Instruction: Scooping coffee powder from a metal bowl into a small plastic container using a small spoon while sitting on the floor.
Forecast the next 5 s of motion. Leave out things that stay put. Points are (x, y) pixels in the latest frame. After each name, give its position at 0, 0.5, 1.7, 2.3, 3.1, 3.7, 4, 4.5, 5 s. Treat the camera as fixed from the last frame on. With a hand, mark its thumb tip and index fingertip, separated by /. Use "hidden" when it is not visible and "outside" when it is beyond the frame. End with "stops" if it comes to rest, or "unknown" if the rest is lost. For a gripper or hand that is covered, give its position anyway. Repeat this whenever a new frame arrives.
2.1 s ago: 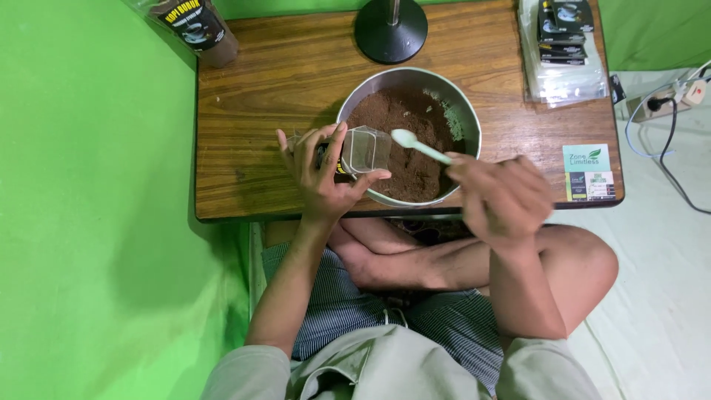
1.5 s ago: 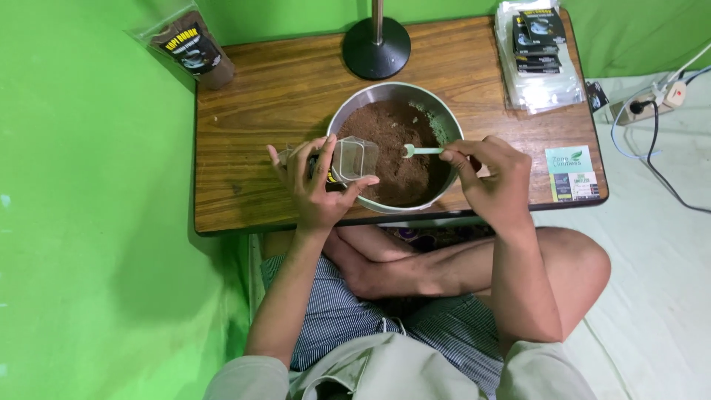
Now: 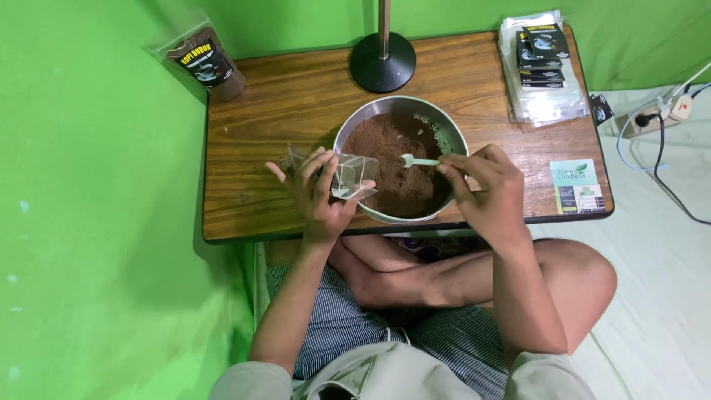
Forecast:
small pale green plastic spoon: (423, 162) (438, 157) (424, 165) (380, 179) (413, 166) (365, 179) (418, 165) (411, 168) (395, 175)
right hand: (443, 167)/(444, 162) (467, 159)/(469, 155) (446, 164)/(443, 164) (417, 184)/(402, 178) (434, 168)/(430, 160) (392, 189)/(383, 191) (450, 174)/(443, 171) (432, 166)/(427, 164) (421, 177)/(416, 171)

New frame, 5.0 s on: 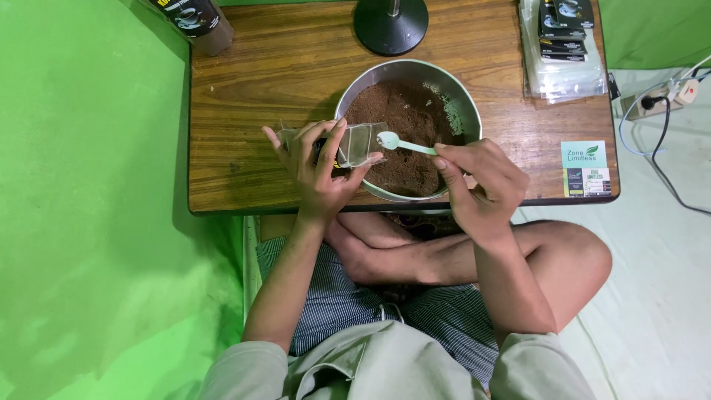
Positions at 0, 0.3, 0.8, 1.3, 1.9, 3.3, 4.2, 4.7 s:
small pale green plastic spoon: (409, 146) (448, 137) (439, 131) (428, 145) (371, 151) (377, 156) (425, 143) (379, 149)
clear plastic pouch with black and yellow label: (339, 146) (338, 147) (338, 145) (338, 147) (338, 147) (336, 151) (328, 136) (339, 147)
left hand: (384, 153)/(349, 119) (383, 153)/(346, 119) (375, 149)/(344, 119) (376, 150)/(344, 120) (376, 152)/(344, 120) (380, 160)/(344, 124) (367, 147)/(327, 120) (374, 153)/(343, 124)
right hand: (437, 149)/(433, 142) (484, 143)/(485, 137) (473, 143)/(466, 144) (448, 145)/(448, 143) (404, 184)/(384, 171) (411, 174)/(397, 169) (445, 143)/(445, 140) (417, 160)/(402, 164)

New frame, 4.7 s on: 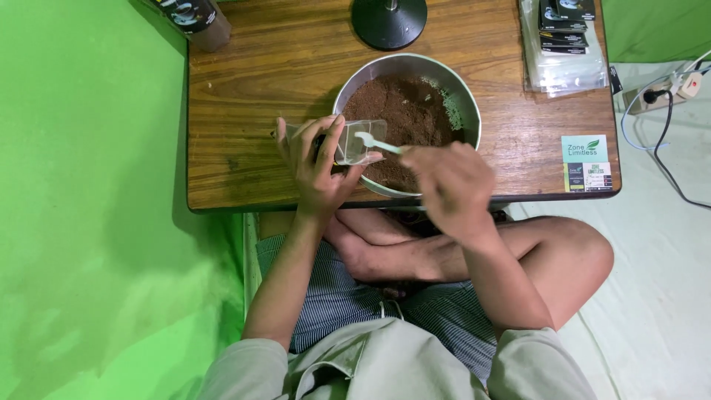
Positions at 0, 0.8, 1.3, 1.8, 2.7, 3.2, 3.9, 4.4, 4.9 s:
small pale green plastic spoon: (381, 144) (428, 144) (454, 133) (401, 147) (443, 136) (397, 151) (419, 148) (458, 132) (469, 150)
clear plastic pouch with black and yellow label: (341, 143) (340, 140) (340, 138) (337, 142) (333, 146) (331, 145) (334, 148) (358, 139) (380, 155)
left hand: (376, 149)/(345, 119) (377, 148)/(335, 120) (378, 148)/(342, 116) (376, 149)/(336, 118) (368, 139)/(337, 131) (368, 139)/(350, 128) (369, 139)/(352, 125) (382, 141)/(384, 95) (407, 164)/(385, 101)
right hand: (419, 156)/(404, 160) (456, 146)/(446, 146) (488, 136)/(488, 132) (447, 180)/(425, 166) (468, 137)/(464, 138) (438, 167)/(428, 167) (439, 148)/(435, 151) (490, 133)/(490, 130) (520, 157)/(505, 165)

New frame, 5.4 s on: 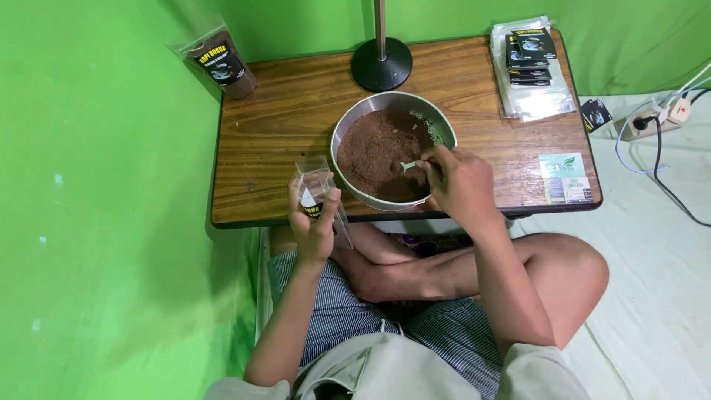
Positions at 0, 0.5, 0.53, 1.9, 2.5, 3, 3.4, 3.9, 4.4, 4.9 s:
small pale green plastic spoon: (412, 164) (411, 151) (409, 151) (399, 161) (363, 147) (394, 159) (411, 142) (357, 153) (395, 163) (409, 138)
clear plastic pouch with black and yellow label: (320, 203) (338, 216) (341, 217) (337, 148) (332, 147) (327, 144) (325, 151) stops
left hand: (340, 189)/(321, 174) (347, 200)/(341, 174) (350, 202)/(345, 177) (368, 154)/(340, 126) (363, 160)/(333, 129) (361, 157)/(325, 124) (360, 163)/(327, 132) (364, 161)/(333, 127) stops
right hand: (429, 165)/(429, 161) (425, 146)/(432, 143) (426, 145)/(433, 142) (413, 156)/(415, 153) (395, 154)/(387, 153) (408, 153)/(408, 150) (431, 129)/(442, 124) (380, 165)/(374, 174) (412, 164)/(410, 162) (434, 132)/(445, 128)

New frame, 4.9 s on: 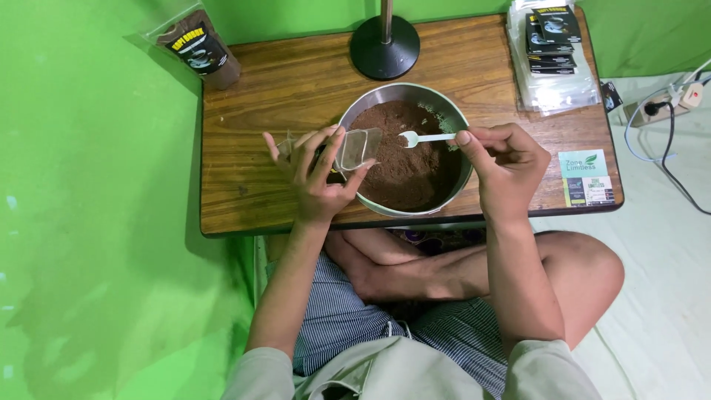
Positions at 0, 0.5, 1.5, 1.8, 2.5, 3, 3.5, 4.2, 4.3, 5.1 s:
small pale green plastic spoon: (429, 138) (414, 150) (437, 140) (422, 163) (431, 149) (398, 175) (414, 161) (427, 157) (402, 173) (435, 150)
clear plastic pouch with black and yellow label: (339, 152) (336, 153) (351, 159) (376, 174) (351, 198) (368, 189) (352, 188) (362, 180) (365, 183) (343, 164)
left hand: (377, 159)/(347, 128) (377, 161)/(348, 128) (383, 165)/(364, 132) (412, 179)/(390, 141) (382, 199)/(347, 167) (403, 191)/(367, 157) (384, 189)/(352, 167) (397, 185)/(366, 156) (400, 188)/(371, 157) (378, 169)/(347, 145)
right hand: (457, 133)/(470, 128) (453, 161)/(447, 165) (467, 139)/(480, 138) (451, 161)/(452, 168) (447, 147)/(451, 146) (427, 169)/(424, 172) (433, 157)/(435, 158) (458, 152)/(466, 151) (435, 171)/(428, 174) (458, 146)/(466, 141)

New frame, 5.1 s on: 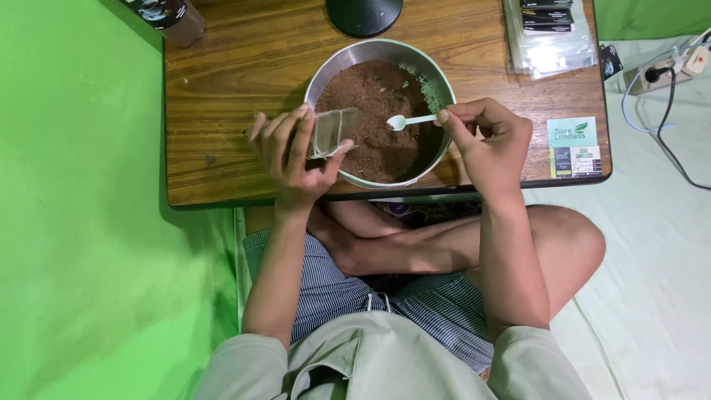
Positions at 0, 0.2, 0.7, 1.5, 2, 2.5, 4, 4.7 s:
small pale green plastic spoon: (414, 120) (413, 116) (379, 127) (403, 117) (401, 127) (398, 120) (373, 133) (377, 128)
right hand: (439, 116)/(447, 111) (440, 106)/(451, 101) (419, 142)/(412, 144) (428, 115)/(438, 107) (437, 136)/(439, 143) (419, 117)/(418, 117) (391, 140)/(386, 144) (400, 137)/(394, 138)

